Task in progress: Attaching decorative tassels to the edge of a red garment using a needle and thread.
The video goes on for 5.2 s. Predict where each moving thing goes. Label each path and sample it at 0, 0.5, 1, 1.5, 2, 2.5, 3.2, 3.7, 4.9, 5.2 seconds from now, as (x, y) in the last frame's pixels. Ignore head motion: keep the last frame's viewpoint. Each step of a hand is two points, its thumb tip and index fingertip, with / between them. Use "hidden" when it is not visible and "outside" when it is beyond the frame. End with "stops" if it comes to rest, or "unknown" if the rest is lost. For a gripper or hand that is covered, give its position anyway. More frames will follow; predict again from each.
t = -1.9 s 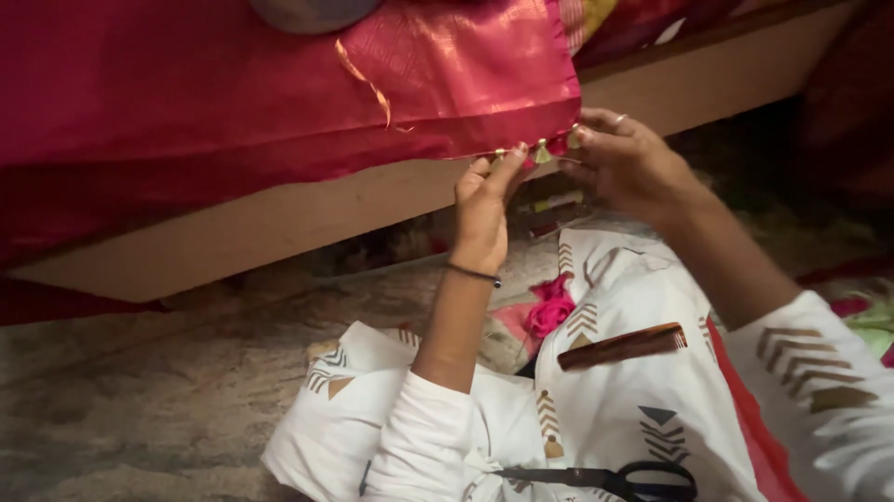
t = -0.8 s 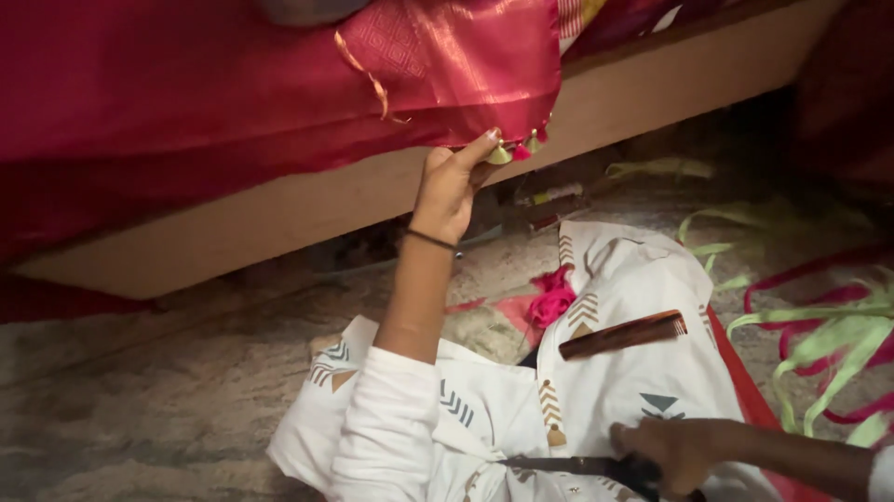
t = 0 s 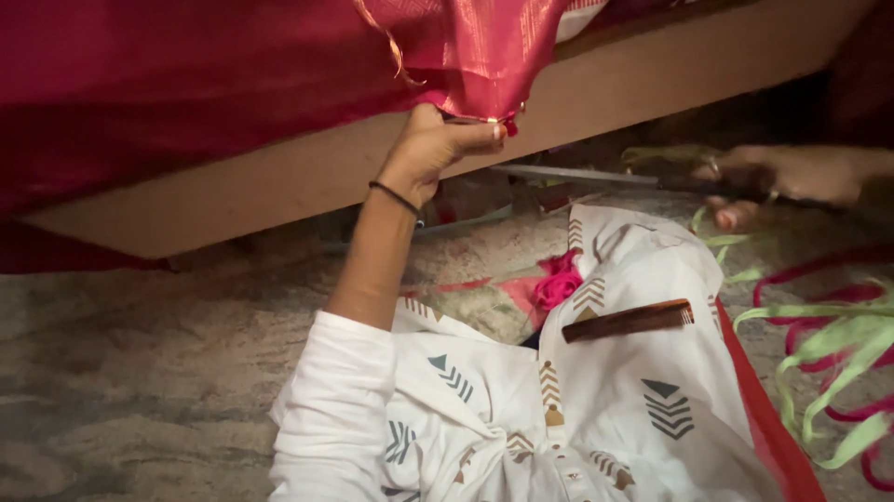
large black-handled scissors: (654, 181) (644, 156) (626, 151) (628, 153) (645, 163) (631, 157) (650, 167) (635, 164) (552, 322) (552, 322)
left hand: (495, 130)/(497, 119) (498, 132)/(500, 131) (502, 130)/(504, 129) (504, 129)/(506, 129) (499, 130)/(501, 130) (500, 128)/(502, 130) (500, 128)/(503, 127) (501, 129)/(501, 129) (498, 142)/(508, 139) (488, 134)/(480, 137)
right hand: (708, 220)/(686, 201) (685, 204)/(682, 176) (667, 199)/(652, 171) (660, 199)/(658, 179) (694, 201)/(691, 175) (673, 198)/(668, 183) (684, 212)/(702, 191) (673, 206)/(678, 193) (503, 127)/(490, 138) (502, 126)/(487, 132)

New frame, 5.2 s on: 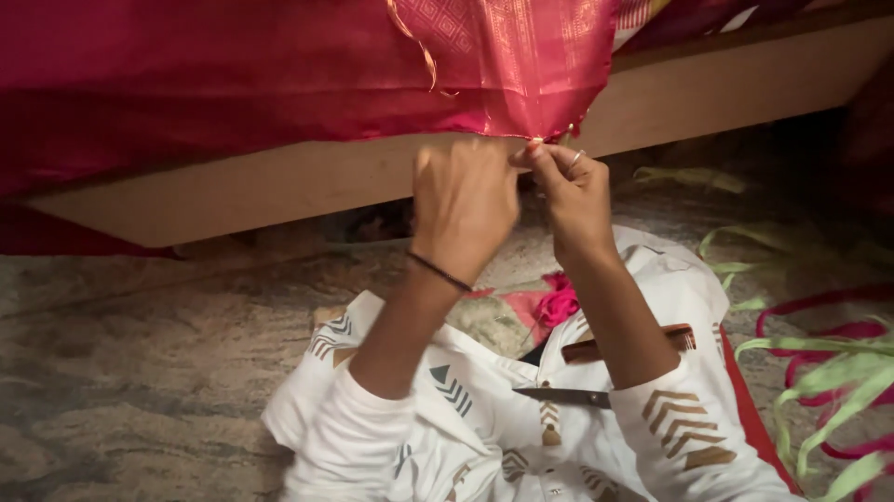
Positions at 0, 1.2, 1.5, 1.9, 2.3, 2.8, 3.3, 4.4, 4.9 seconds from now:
large black-handled scissors: (584, 397) (584, 397) (584, 397) (622, 413) (617, 419) (642, 211) (636, 167) (626, 170) (638, 173)
red silk garment with tassels: (338, 74) (337, 79) (335, 75) (341, 79) (331, 78) (326, 48) (320, 51) stops
left hand: (523, 159)/(513, 160) (550, 164)/(551, 143) (559, 156)/(547, 149) (547, 123)/(554, 126) (545, 103)/(550, 103) (518, 77)/(529, 82) (504, 80)/(513, 87) (511, 90)/(517, 94) (511, 94)/(518, 96)
right hand: (535, 150)/(519, 154) (557, 168)/(558, 162) (571, 219)/(576, 221) (651, 423)/(632, 399) (664, 455)/(641, 419) (629, 313)/(646, 299) (606, 273)/(631, 254) (606, 265)/(646, 268) (616, 275)/(649, 261)

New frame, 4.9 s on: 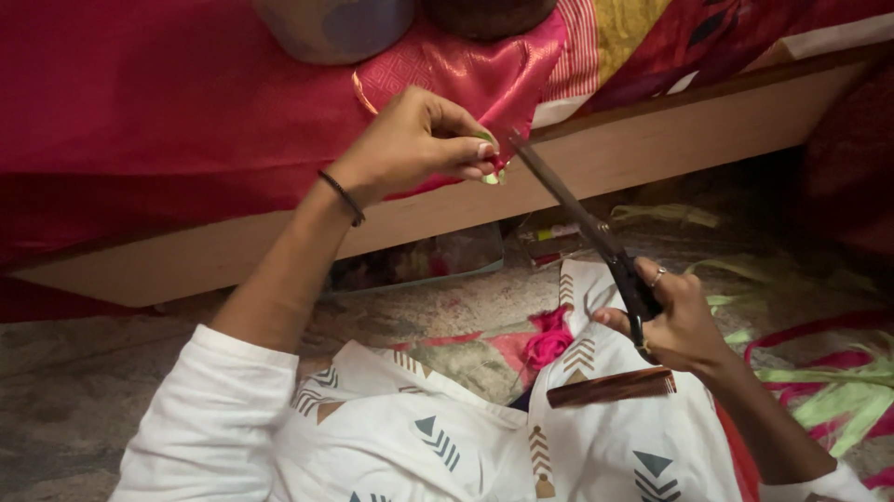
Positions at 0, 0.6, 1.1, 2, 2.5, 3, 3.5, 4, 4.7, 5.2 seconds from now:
large black-handled scissors: (601, 240) (586, 233) (599, 229) (607, 234) (592, 227) (606, 231) (587, 226) (636, 251) (674, 246) (654, 228)
left hand: (486, 148)/(493, 148) (487, 151)/(493, 155) (483, 148)/(490, 153) (483, 149)/(490, 153) (486, 153)/(493, 157) (485, 151)/(491, 154) (480, 152)/(487, 156) (495, 251)/(494, 229) (504, 189)/(505, 174) (501, 193)/(509, 185)
right hand: (595, 310)/(626, 295) (587, 300)/(623, 293) (598, 305)/(622, 275) (605, 299)/(619, 262) (599, 295)/(628, 274) (609, 300)/(635, 280) (593, 293)/(626, 278) (654, 307)/(660, 290) (720, 281)/(724, 258) (700, 258)/(710, 240)

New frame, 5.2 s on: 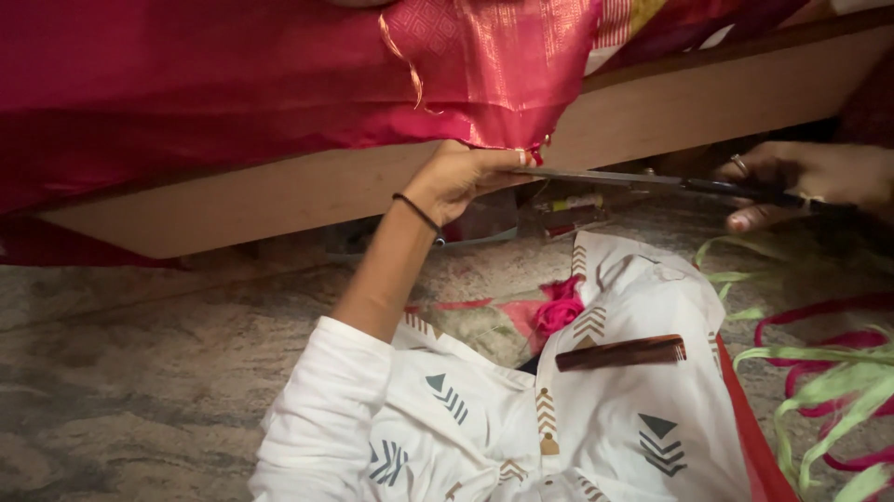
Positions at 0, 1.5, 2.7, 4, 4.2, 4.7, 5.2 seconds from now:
large black-handled scissors: (679, 183) (662, 186) (610, 420) (610, 420) (610, 420) (610, 420) (597, 447)
red silk garment with tassels: (332, 78) (329, 79) (336, 78) (340, 79) (336, 77) (343, 77) (350, 82)
left hand: (520, 155)/(529, 149) (524, 151)/(531, 153) (524, 173)/(539, 172) (516, 176)/(511, 158) (527, 166)/(524, 151) (544, 160)/(537, 153) (533, 160)/(524, 166)
right hand: (721, 232)/(732, 214) (704, 234)/(700, 215) (634, 423)/(637, 413) (536, 165)/(522, 181) (536, 165)/(527, 181) (558, 201)/(552, 202) (648, 453)/(636, 442)

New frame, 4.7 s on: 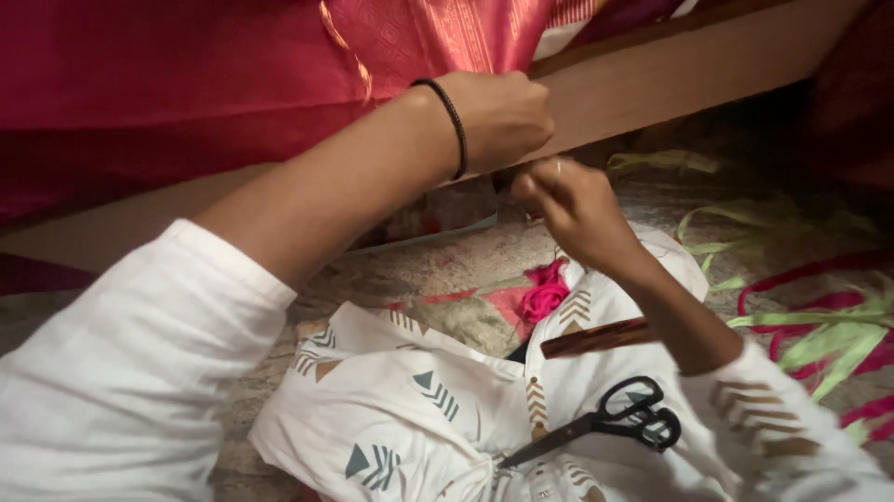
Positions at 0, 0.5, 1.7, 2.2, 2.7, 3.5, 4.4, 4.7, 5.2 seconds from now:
large black-handled scissors: (594, 423) (591, 436) (601, 195) (587, 176) (602, 186) (596, 179) (592, 181) (592, 182) (599, 179)
red silk garment with tassels: (300, 77) (308, 82) (271, 69) stops
left hand: (516, 152)/(508, 144) (504, 152)/(496, 159) (485, 96)/(508, 101) (480, 98)/(499, 99) (480, 100)/(495, 103) (473, 107)/(488, 109) (475, 116)/(489, 115) (472, 114)/(487, 117) (472, 109)/(487, 112)
right hand: (534, 193)/(528, 193) (642, 437)/(630, 427) (607, 278)/(648, 257) (601, 254)/(632, 243) (616, 260)/(642, 251) (617, 254)/(642, 231) (609, 261)/(638, 247) (610, 263)/(643, 247) (618, 257)/(647, 245)

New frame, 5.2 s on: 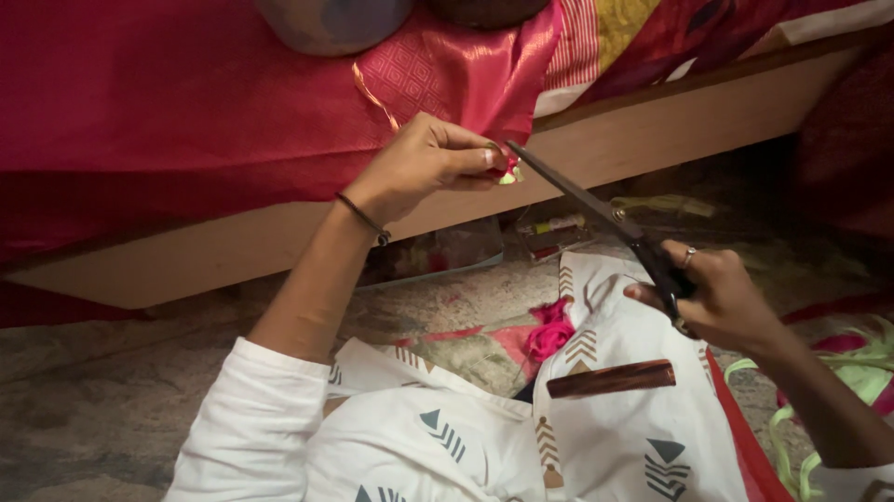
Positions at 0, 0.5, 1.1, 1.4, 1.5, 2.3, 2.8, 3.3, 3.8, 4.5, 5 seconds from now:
large black-handled scissors: (622, 226) (611, 218) (613, 217) (613, 213) (622, 216) (639, 211) (623, 212) (616, 231) (610, 226) hidden hidden
left hand: (493, 153)/(506, 156) (494, 162)/(508, 159) (489, 160)/(505, 157) (486, 162)/(500, 161) (486, 160)/(500, 161) (488, 169)/(501, 170) (487, 167)/(503, 165) (493, 164)/(509, 161) (492, 181)/(507, 176) (503, 187)/(514, 192) (498, 196)/(507, 203)
right hand: (631, 294)/(658, 283) (622, 287)/(657, 275) (624, 289)/(664, 272) (638, 280)/(657, 261) (643, 282)/(664, 263) (652, 285)/(671, 248) (648, 278)/(667, 257) (625, 305)/(657, 285) (624, 296)/(646, 278) (644, 490)/(622, 473) (570, 182)/(562, 167)

